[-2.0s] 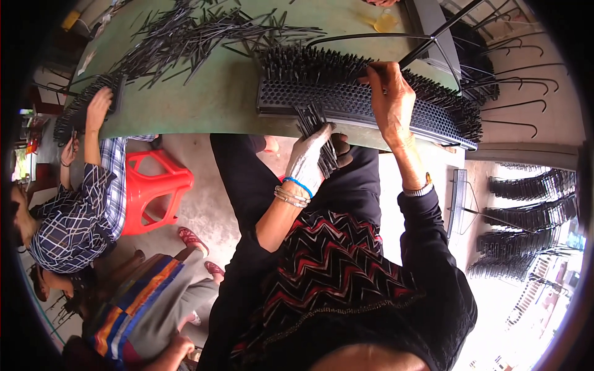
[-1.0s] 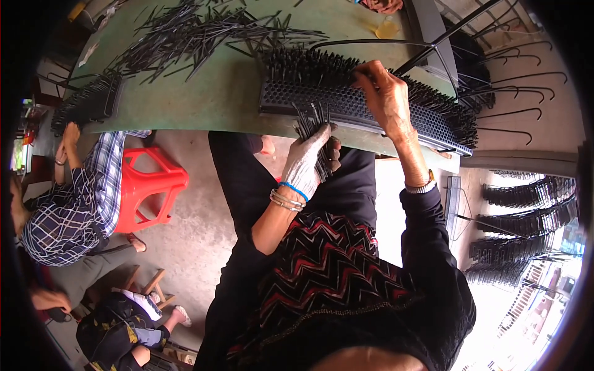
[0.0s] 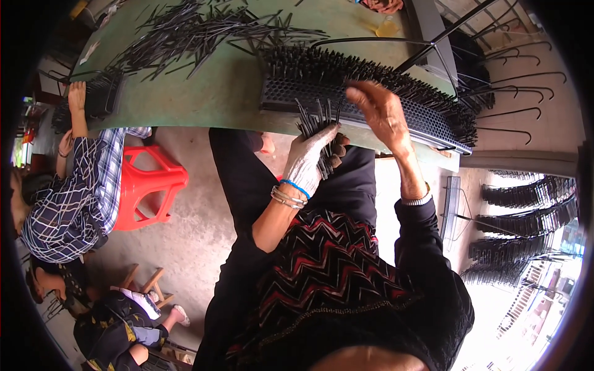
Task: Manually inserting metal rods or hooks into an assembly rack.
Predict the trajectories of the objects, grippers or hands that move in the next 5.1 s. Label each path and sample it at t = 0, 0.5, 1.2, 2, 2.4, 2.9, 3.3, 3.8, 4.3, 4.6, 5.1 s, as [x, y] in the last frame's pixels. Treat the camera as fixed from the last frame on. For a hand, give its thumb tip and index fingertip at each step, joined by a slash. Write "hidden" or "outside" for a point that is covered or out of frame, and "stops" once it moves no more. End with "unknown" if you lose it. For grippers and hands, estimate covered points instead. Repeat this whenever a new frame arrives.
left hand: [332, 126]/[338, 134] [336, 124]/[341, 130] [341, 127]/[346, 132] [341, 126]/[345, 130] [347, 125]/[350, 131] [345, 127]/[348, 135] [340, 136]/[341, 144] [337, 133]/[339, 139] [335, 131]/[338, 137] [337, 131]/[340, 137] [340, 131]/[342, 137]
right hand: [349, 94]/[350, 84] [382, 75]/[383, 70] [352, 108]/[349, 105] [363, 86]/[364, 76] [358, 101]/[357, 102] [376, 86]/[374, 91] [402, 78]/[400, 78] [393, 80]/[395, 78] [381, 83]/[385, 80] [376, 75]/[381, 75] [364, 79]/[368, 77]

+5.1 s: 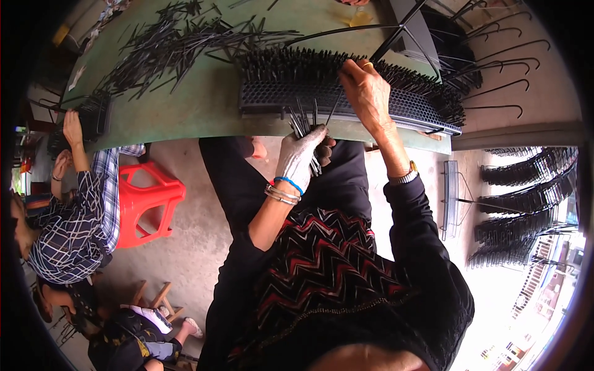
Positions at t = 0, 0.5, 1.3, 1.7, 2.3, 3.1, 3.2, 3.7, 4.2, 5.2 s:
bundle of thin black metal rods: [307, 134] [310, 133] [314, 135] [315, 134] [317, 134] [311, 127] [309, 127] [293, 140] [263, 143] [252, 142]
left hand: [323, 127]/[326, 134] [326, 120]/[331, 125] [329, 122]/[333, 126] [331, 123]/[337, 125] [325, 118]/[333, 120] [319, 115]/[329, 119] [320, 117]/[329, 120] [302, 134]/[314, 139] [267, 131]/[277, 124] [258, 126]/[266, 124]
right hand: [342, 73]/[347, 71] [364, 83]/[363, 82] [354, 84]/[358, 75] [353, 102]/[352, 100] [380, 72]/[381, 70] [360, 79]/[362, 67] [341, 91]/[343, 79] [320, 60]/[319, 60] [262, 64]/[264, 62] [252, 101]/[255, 92]

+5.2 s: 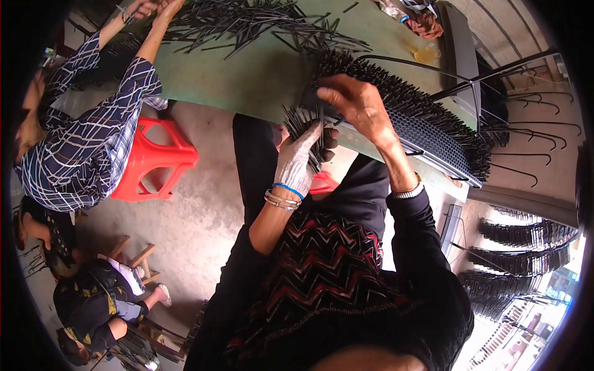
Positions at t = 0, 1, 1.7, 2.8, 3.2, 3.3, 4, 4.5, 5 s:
bundle of thin black metal rods: [306, 135] [305, 136] [305, 136] [314, 135] [313, 133] [313, 132] [312, 132] [323, 132] [323, 132]
left hand: [318, 122]/[324, 122] [319, 131]/[325, 131] [318, 125]/[323, 125] [321, 121]/[329, 122] [322, 122]/[327, 124] [324, 122]/[330, 123] [325, 121]/[331, 127] [339, 125]/[344, 134] [336, 126]/[342, 134]
right hand: [322, 96]/[325, 88] [327, 113]/[327, 112] [353, 73]/[353, 68] [355, 67]/[356, 63] [349, 70]/[350, 66] [342, 72]/[343, 67] [334, 96]/[334, 87] [341, 115]/[341, 113] [343, 112]/[342, 111]

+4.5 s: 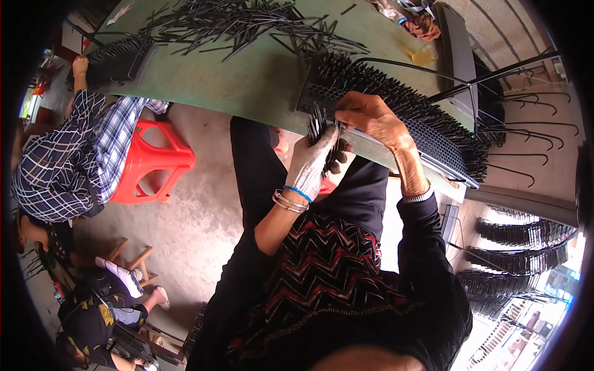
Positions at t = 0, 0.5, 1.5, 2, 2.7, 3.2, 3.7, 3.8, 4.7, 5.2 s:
bundle of thin black metal rods: [320, 134] [320, 134] [328, 134] [326, 139] [324, 136] [325, 140] [324, 139] [325, 137] [330, 142] [333, 143]
left hand: [336, 127]/[342, 136] [334, 128]/[340, 136] [340, 120]/[346, 126] [332, 124]/[341, 127] [330, 128]/[335, 134] [332, 129]/[337, 135] [332, 127]/[337, 131] [334, 127]/[339, 131] [346, 135]/[350, 136] [342, 127]/[349, 132]
right hand: [339, 116]/[339, 115] [341, 114]/[339, 112] [367, 74]/[370, 70] [369, 73]/[371, 70] [361, 73]/[364, 69] [350, 77]/[351, 70] [358, 85]/[357, 77] [361, 85]/[359, 77] [354, 119]/[349, 119] [381, 85]/[382, 82]

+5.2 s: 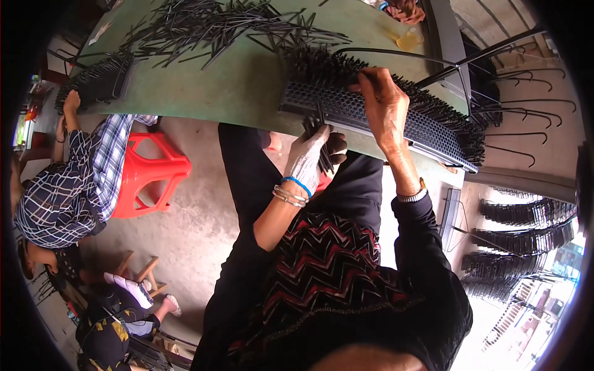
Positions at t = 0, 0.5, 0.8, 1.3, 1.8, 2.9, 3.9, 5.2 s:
bundle of thin black metal rods: [319, 141] [317, 143] [316, 143] [319, 143] [321, 135] [332, 144] [329, 144] [333, 138]
left hand: [326, 124]/[334, 127] [326, 130]/[331, 136] [326, 131]/[330, 135] [332, 132]/[335, 134] [333, 130]/[338, 131] [345, 138]/[351, 140] [339, 131]/[341, 137] [342, 134]/[344, 140]
right hand: [362, 77]/[363, 74] [349, 80]/[348, 71] [341, 79]/[340, 69] [334, 117]/[335, 109] [341, 114]/[336, 110] [353, 115]/[349, 113] [354, 87]/[358, 78] [371, 87]/[375, 82]

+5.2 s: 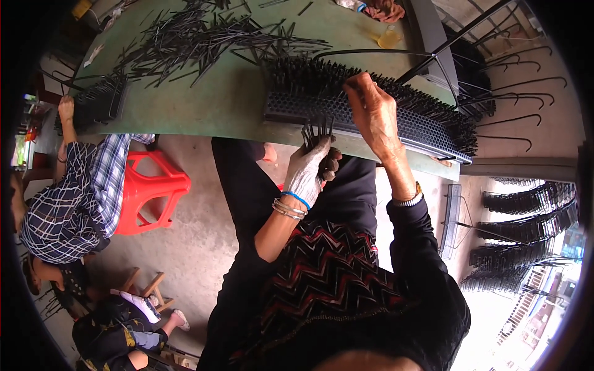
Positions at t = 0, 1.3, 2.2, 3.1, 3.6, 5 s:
bundle of thin black metal rods: [318, 143] [317, 145] [320, 148] [324, 149] [326, 151] [334, 147]
left hand: [327, 137]/[330, 143] [327, 132]/[334, 136] [331, 133]/[338, 137] [329, 138]/[339, 143] [332, 138]/[342, 144] [345, 133]/[353, 138]
right hand: [349, 89]/[352, 83] [350, 86]/[355, 87] [371, 90]/[374, 86] [359, 85]/[362, 81] [356, 90]/[360, 83] [371, 107]/[371, 104]

